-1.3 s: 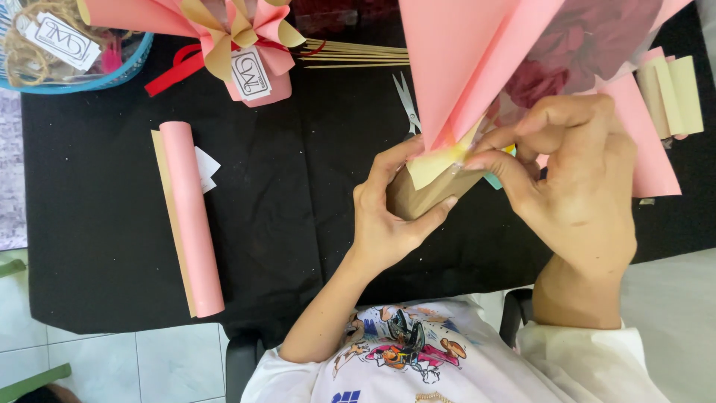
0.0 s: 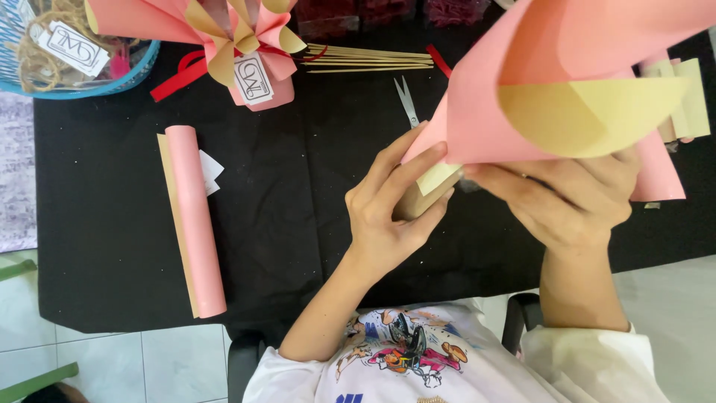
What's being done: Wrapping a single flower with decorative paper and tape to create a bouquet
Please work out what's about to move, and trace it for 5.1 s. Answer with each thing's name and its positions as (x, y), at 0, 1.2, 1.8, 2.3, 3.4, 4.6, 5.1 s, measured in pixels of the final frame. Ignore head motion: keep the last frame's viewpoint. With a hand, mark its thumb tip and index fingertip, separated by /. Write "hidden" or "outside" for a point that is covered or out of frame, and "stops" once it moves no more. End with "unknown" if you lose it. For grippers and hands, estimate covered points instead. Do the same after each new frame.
pink paper-wrapped flower bouquet: (531, 90) (540, 94) (546, 110) (547, 104) (589, 124) (558, 108) (549, 89)
left hand: (448, 185)/(439, 150) (444, 183)/(438, 145) (474, 231)/(461, 165) (456, 177)/(461, 158) (490, 205)/(482, 200) (465, 197)/(464, 194) (461, 177)/(461, 177)
right hand: (485, 152)/(468, 166) (463, 185)/(588, 175) (515, 217)/(462, 159) (497, 206)/(463, 142) (504, 187)/(500, 110) (496, 172)/(518, 127) (503, 151)/(540, 109)

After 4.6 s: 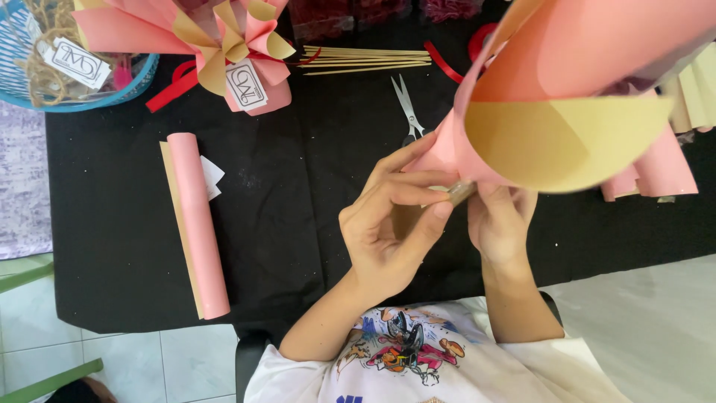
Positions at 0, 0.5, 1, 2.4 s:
pink paper-wrapped flower bouquet: (543, 106) (532, 88) (540, 93) (534, 98)
left hand: (443, 202)/(443, 199) (441, 181)/(443, 180) (447, 184)/(444, 187) (471, 184)/(427, 181)
right hand: (486, 172)/(510, 125) (489, 152)/(529, 107) (504, 165)/(541, 118) (492, 163)/(533, 135)

